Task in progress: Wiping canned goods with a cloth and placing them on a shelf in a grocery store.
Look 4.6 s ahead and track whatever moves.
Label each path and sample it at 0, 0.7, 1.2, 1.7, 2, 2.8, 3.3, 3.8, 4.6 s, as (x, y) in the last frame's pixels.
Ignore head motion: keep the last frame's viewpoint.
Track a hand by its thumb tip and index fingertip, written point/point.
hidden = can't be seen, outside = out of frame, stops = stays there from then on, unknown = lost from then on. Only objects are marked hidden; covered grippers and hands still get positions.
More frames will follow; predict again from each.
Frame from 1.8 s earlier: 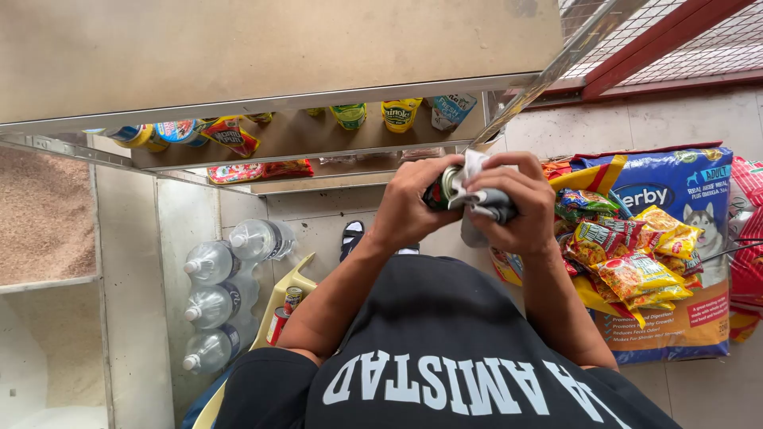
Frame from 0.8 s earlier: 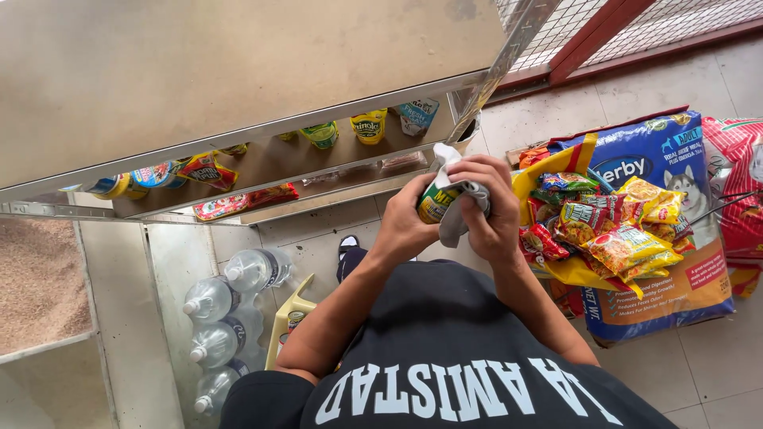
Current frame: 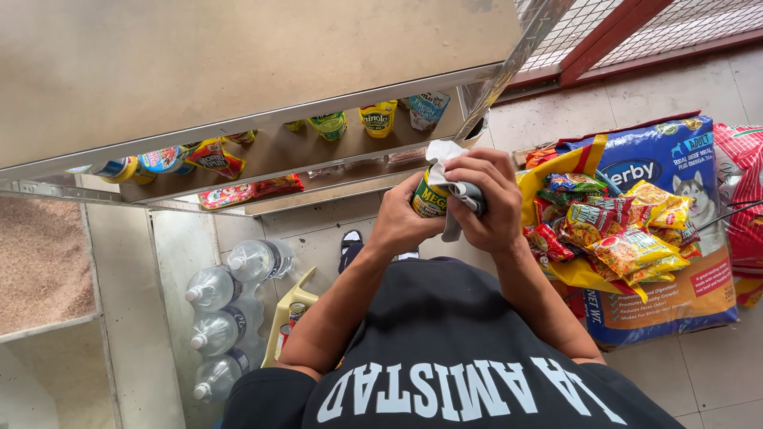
yellow and green Mega can: (432, 195) (442, 218) (446, 199) (438, 198) (440, 194) (446, 197) (439, 196) (441, 195) (434, 192)
grey and white cloth: (457, 186) (473, 198) (476, 189) (466, 189) (465, 193) (492, 190) (475, 186) (478, 203) (489, 193)
left hand: (457, 220)/(446, 190) (459, 241)/(459, 218) (470, 231)/(464, 197) (464, 228)/(453, 204) (463, 222)/(451, 196) (456, 231)/(454, 189) (448, 227)/(444, 188) (454, 226)/(449, 193) (457, 224)/(449, 190)
right hand: (446, 194)/(444, 177) (458, 195)/(461, 192) (478, 199)/(459, 180) (449, 181)/(457, 181) (453, 181)/(449, 179) (508, 171)/(490, 186) (503, 169)/(467, 168) (513, 186)/(464, 192) (531, 157)/(498, 178)

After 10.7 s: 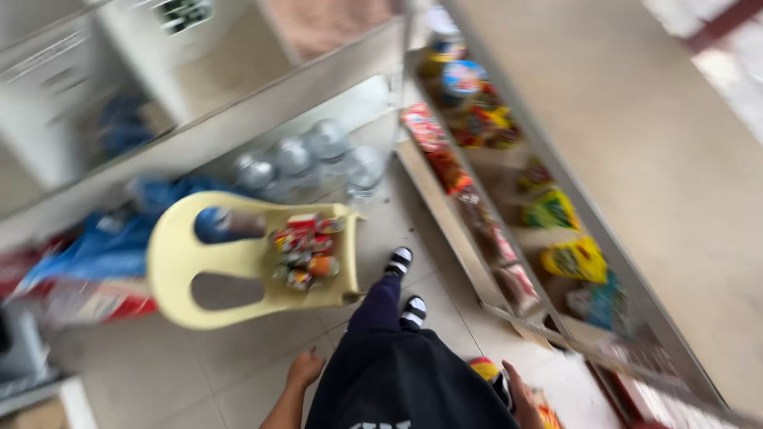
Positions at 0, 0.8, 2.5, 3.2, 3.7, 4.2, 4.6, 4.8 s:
grey and white cloth: (502, 389) outside (454, 411) (568, 393) (595, 349) (586, 284) (578, 286) (571, 293)
green sardine can: hidden (260, 327) (330, 319) (488, 372) (555, 373) (539, 285) (542, 273) (554, 277)
left hand: (325, 361)/(316, 371) (276, 343)/(271, 354) (313, 332)/(318, 308) (484, 331)/(509, 367) (579, 324)/(588, 361) (578, 254)/(575, 286) (592, 254)/(585, 292) (598, 254)/(580, 299)
right hand: (507, 368)/(505, 382) outside outside/(457, 408) (611, 414)/(620, 361) (560, 346)/(600, 324) (535, 297)/(611, 263) (545, 285)/(623, 273) (546, 295)/(608, 280)

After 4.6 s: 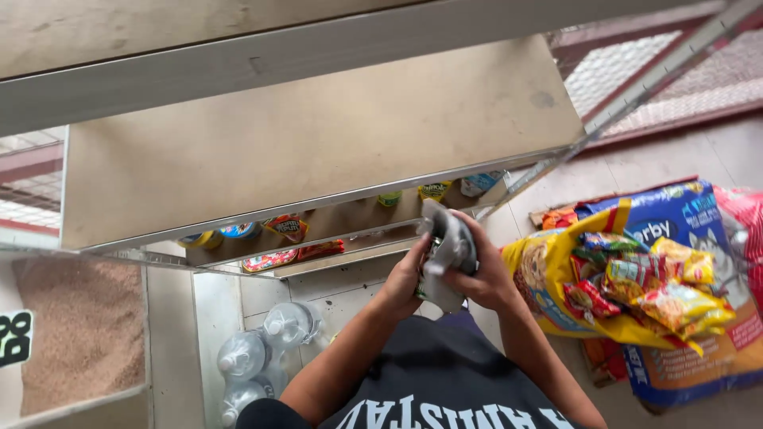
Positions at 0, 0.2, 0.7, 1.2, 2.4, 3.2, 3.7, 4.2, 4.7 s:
grey and white cloth: (448, 250) (452, 254) (439, 259) (448, 255) (424, 255) (445, 256) (502, 250) (518, 258) (513, 268)
green sardine can: (428, 273) (435, 267) (426, 280) (430, 273) (407, 273) (426, 271) (473, 264) (490, 277) (484, 275)
left hand: (426, 228)/(455, 244) (429, 225)/(459, 253) (432, 248)/(440, 244) (429, 239)/(443, 246) (407, 237)/(414, 241) (416, 221)/(446, 239) (462, 233)/(472, 238) (481, 246)/(483, 248) (474, 252)/(477, 251)
right hand: (438, 276)/(450, 210) (447, 273)/(452, 221) (423, 310)/(431, 225) (435, 275)/(444, 226) (408, 304)/(425, 221) (443, 293)/(438, 220) (493, 280)/(495, 214) (515, 275)/(515, 226) (494, 314)/(510, 230)

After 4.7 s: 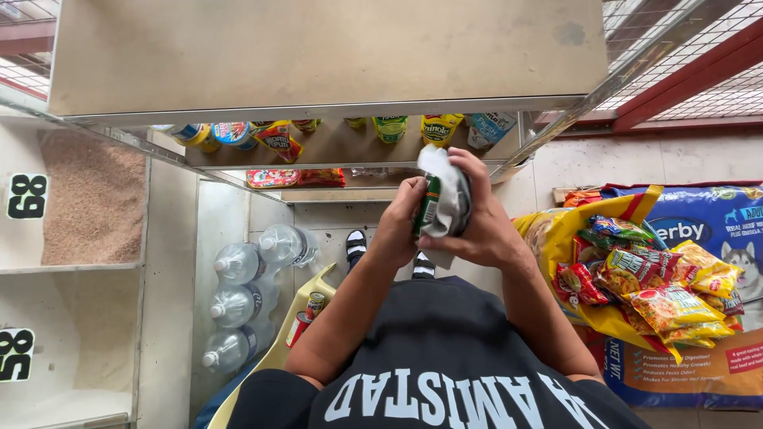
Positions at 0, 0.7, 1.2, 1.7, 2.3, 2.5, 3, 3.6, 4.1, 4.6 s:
grey and white cloth: (446, 198) (434, 197) (457, 192) (437, 208) (447, 201) (455, 199) (446, 210) (464, 189) (448, 201) (473, 192)
green sardine can: (428, 207) (416, 211) (424, 213) (420, 223) (429, 215) (429, 222) (428, 221) (431, 205) (427, 215) (437, 213)
left hand: (420, 181)/(428, 182) (398, 167)/(428, 176) (418, 183)/(422, 183) (404, 176)/(439, 193) (433, 186)/(439, 186) (424, 179)/(445, 193) (432, 183)/(433, 180) (421, 169)/(450, 187) (436, 187)/(438, 175) (418, 170)/(450, 179)
right hand: (417, 242)/(450, 157) (414, 239)/(426, 160) (452, 205)/(450, 158) (429, 252)/(427, 173) (438, 241)/(443, 163) (441, 215)/(454, 163) (428, 248)/(433, 168) (445, 207)/(465, 153) (428, 257)/(442, 156) (450, 202)/(470, 157)

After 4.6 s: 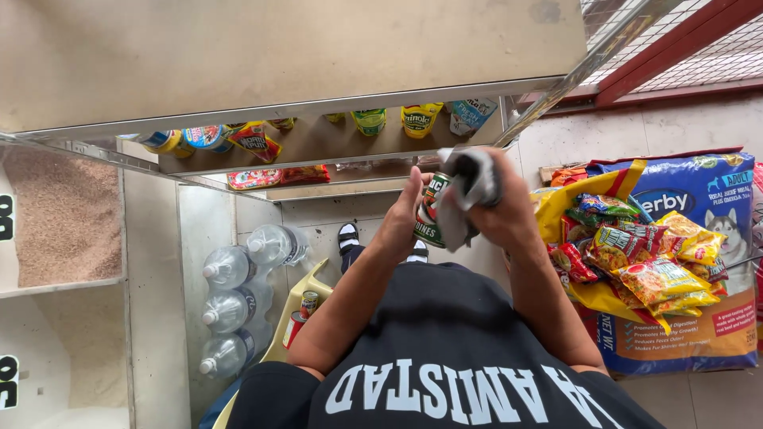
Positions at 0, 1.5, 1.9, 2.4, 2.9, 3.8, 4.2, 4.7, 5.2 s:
grey and white cloth: (469, 188) (504, 220) (487, 219) (484, 227) (487, 211) (483, 208) (490, 209) (484, 216) (517, 218)
green sardine can: (433, 211) (452, 197) (453, 198) (448, 198) (448, 199) (450, 206) (456, 204) (450, 197) (459, 187)
left hand: (411, 169)/(445, 176) (472, 224)/(468, 168) (476, 228)/(475, 169) (469, 229)/(468, 165) (464, 224)/(463, 169) (463, 231)/(471, 175) (465, 231)/(475, 176) (474, 226)/(478, 171) (488, 222)/(464, 154)
right hand: (446, 200)/(464, 152) (497, 228)/(486, 207) (477, 233)/(471, 204) (473, 244)/(466, 221) (475, 222)/(474, 199) (472, 213)/(467, 195) (478, 217)/(474, 191) (471, 221)/(465, 207) (546, 206)/(531, 202)

